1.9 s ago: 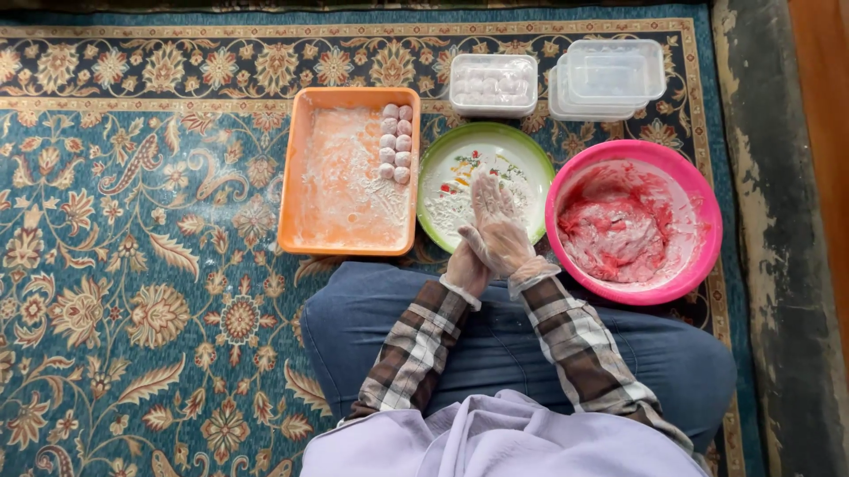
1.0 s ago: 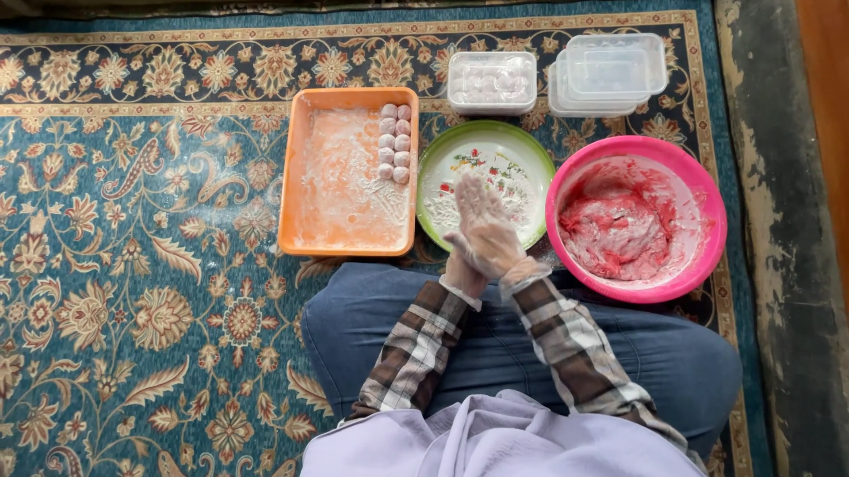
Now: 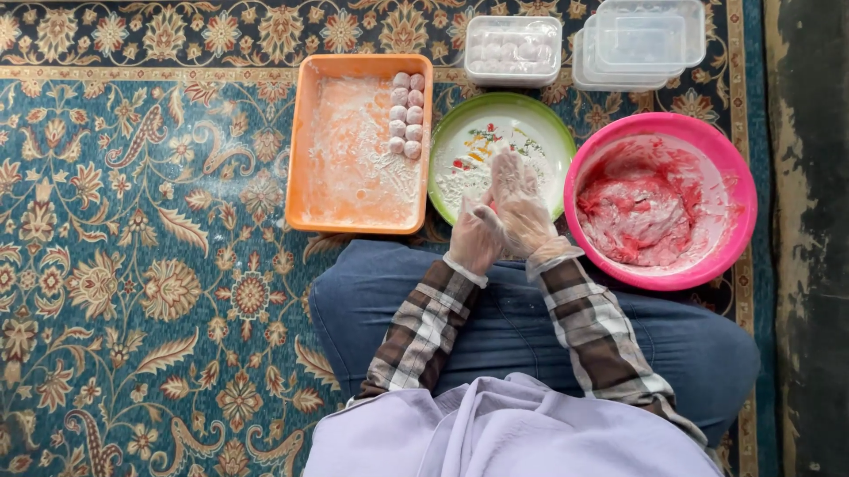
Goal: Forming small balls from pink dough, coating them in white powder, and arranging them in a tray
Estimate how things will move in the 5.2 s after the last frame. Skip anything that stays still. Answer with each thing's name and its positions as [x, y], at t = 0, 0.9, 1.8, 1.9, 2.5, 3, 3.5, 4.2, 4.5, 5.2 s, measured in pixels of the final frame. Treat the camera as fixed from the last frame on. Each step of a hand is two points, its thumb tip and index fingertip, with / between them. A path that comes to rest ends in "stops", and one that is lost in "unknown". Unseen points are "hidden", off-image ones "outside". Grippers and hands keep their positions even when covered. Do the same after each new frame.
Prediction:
left hand: [464, 181]/[499, 165] [448, 201]/[484, 167] [453, 192]/[499, 178] [453, 197]/[496, 174] [450, 193]/[486, 175] [462, 199]/[501, 179] [458, 196]/[497, 181] [452, 203]/[494, 177] [472, 197]/[504, 176] [463, 199]/[496, 183]
right hand: [470, 213]/[497, 158] [465, 220]/[490, 158] [445, 295]/[469, 229] [444, 276]/[471, 211] [472, 256]/[492, 192] [459, 230]/[477, 177] [475, 253]/[501, 193] [444, 273]/[463, 208] [462, 249]/[487, 187] [440, 256]/[460, 194]

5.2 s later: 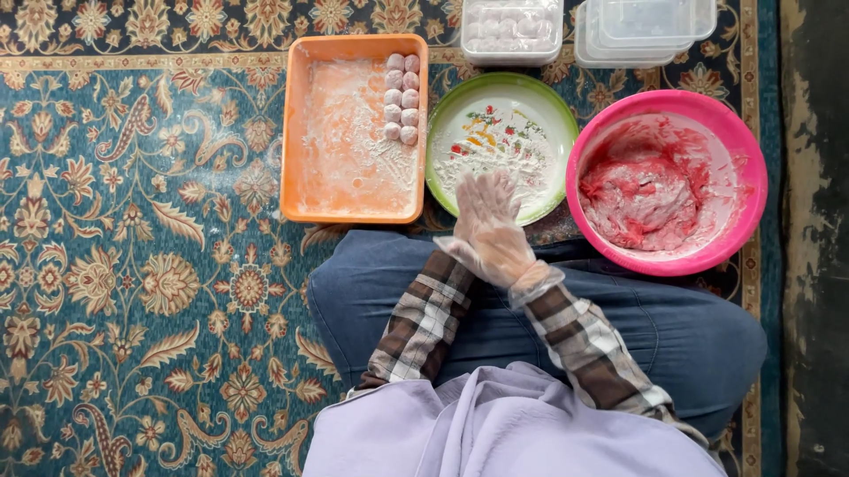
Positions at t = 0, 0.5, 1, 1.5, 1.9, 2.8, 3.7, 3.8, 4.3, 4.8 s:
small pink dough ball: [489, 203] [488, 207] [479, 216] [502, 203] [518, 194] [487, 172] [483, 173] [483, 174] [481, 174] [496, 185]
left hand: [462, 185]/[495, 168] [460, 183]/[488, 166] [456, 179]/[496, 164] [469, 187]/[497, 174] [452, 178]/[467, 173] [498, 184]/[496, 185] [507, 179]/[487, 152] [508, 174]/[491, 160] [474, 171]/[474, 161] [506, 183]/[497, 185]
right hand: [438, 246]/[458, 181] [467, 236]/[493, 177] [505, 255]/[511, 187] [461, 208]/[472, 179] [514, 179]/[510, 170] [531, 196]/[527, 188] stops

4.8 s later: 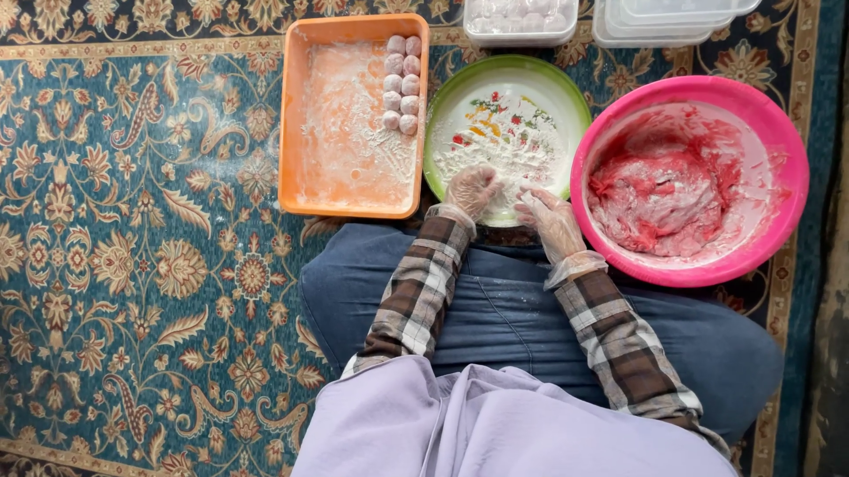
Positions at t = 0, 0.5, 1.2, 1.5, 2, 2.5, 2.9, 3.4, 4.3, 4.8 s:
small pink dough ball: [495, 183] hidden hidden hidden [482, 171] [482, 170] hidden hidden [477, 171] [382, 77]
left hand: [505, 181]/[497, 182] [490, 179]/[480, 172] [480, 172]/[481, 176] [495, 186]/[482, 183] [497, 187]/[491, 179] [498, 184]/[493, 174] [484, 174]/[478, 160] [502, 189]/[480, 170] [489, 176]/[477, 168] [387, 72]/[380, 65]

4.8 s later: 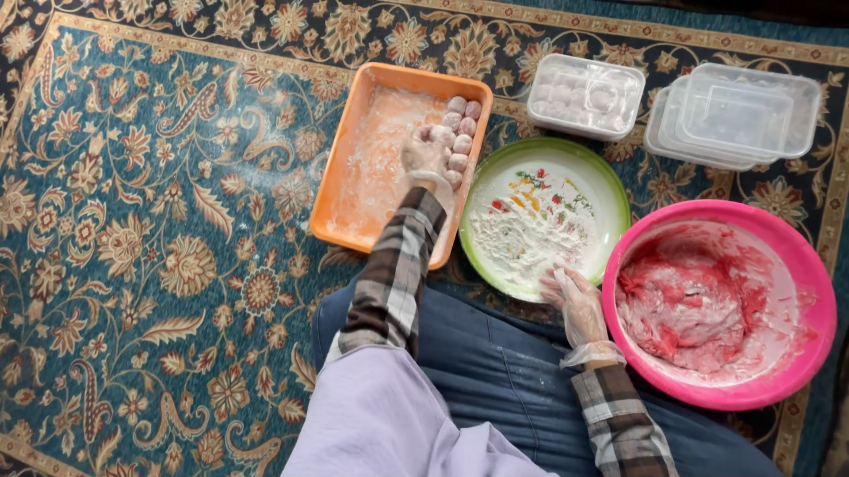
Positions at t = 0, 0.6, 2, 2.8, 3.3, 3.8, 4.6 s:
small pink dough ball: [439, 134] [438, 107] [447, 106] stops
left hand: [446, 131]/[440, 123] [446, 106]/[438, 104] [611, 300]/[603, 275] [641, 318]/[675, 274] [629, 287]/[638, 283] [656, 314]/[657, 310] [669, 336]/[654, 315]
right hand: [561, 276]/[556, 264] [557, 260]/[553, 253] [723, 322]/[724, 307] [692, 346]/[709, 308] [671, 343]/[704, 299] [652, 328]/[674, 299] [649, 321]/[679, 292]

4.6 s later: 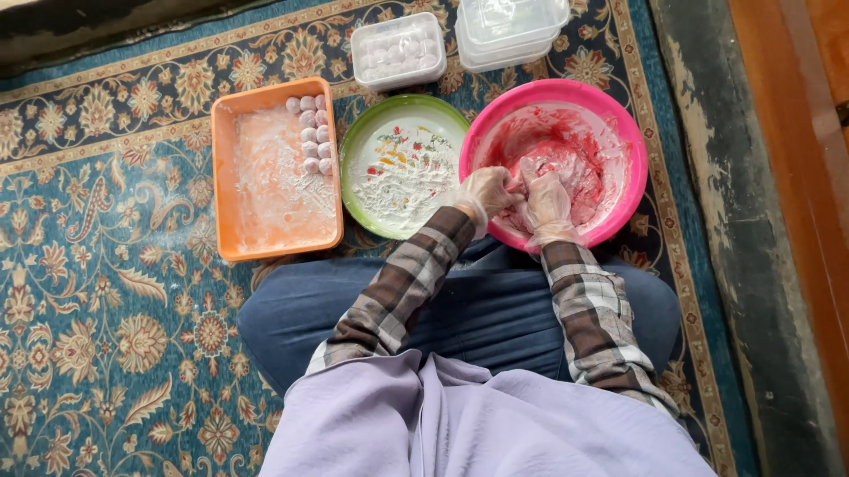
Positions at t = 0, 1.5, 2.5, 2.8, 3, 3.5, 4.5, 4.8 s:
piece of pink dough: hidden hidden hidden hidden [490, 183] [457, 201] [417, 219] [416, 217]
left hand: [521, 200]/[508, 190] [509, 204]/[506, 195] [499, 199]/[495, 199] [504, 195]/[499, 195] [498, 180]/[495, 185] [455, 197]/[464, 193] [425, 218]/[427, 218] [431, 227]/[423, 205]
right hand: [515, 200]/[524, 165] [519, 204]/[519, 170] [514, 201]/[518, 166] [515, 200]/[519, 162] [514, 204]/[521, 159] [484, 187]/[485, 157] [421, 217]/[420, 210] [420, 214]/[421, 206]

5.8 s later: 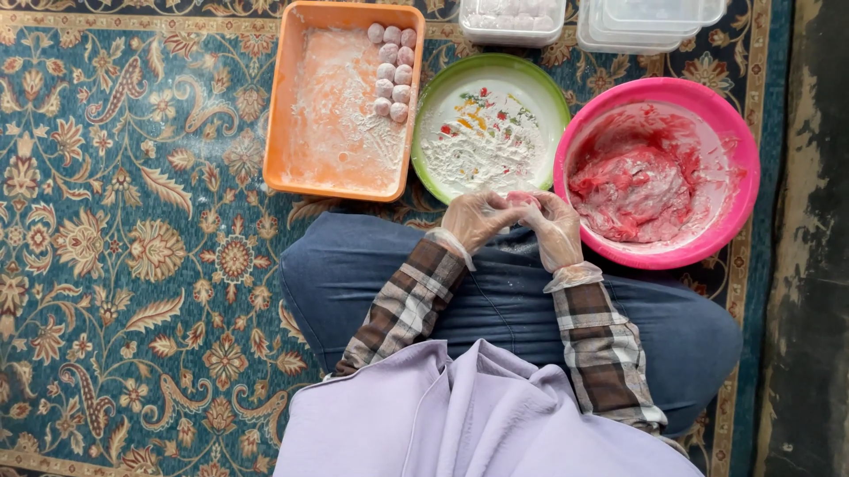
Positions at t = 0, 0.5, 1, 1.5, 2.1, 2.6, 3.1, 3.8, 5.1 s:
piece of pink dough: [519, 199] [508, 201] [483, 189] [497, 192] [503, 186] [507, 182] [487, 180] [499, 196] [512, 191]
left hand: [525, 213]/[510, 210] [503, 183]/[496, 171] [498, 190]/[493, 187] [487, 179]/[484, 183] [481, 177]/[476, 179] [497, 186]/[492, 177] [507, 186]/[498, 167] [507, 202]/[501, 199] [492, 187]/[485, 189]
right hand: [516, 198]/[523, 191] [508, 200]/[511, 192] [492, 190]/[492, 188] [514, 190]/[516, 188] [528, 195]/[534, 181] [527, 186]/[534, 175] [534, 172]/[496, 163] [510, 191]/[508, 189] [537, 196]/[543, 186]

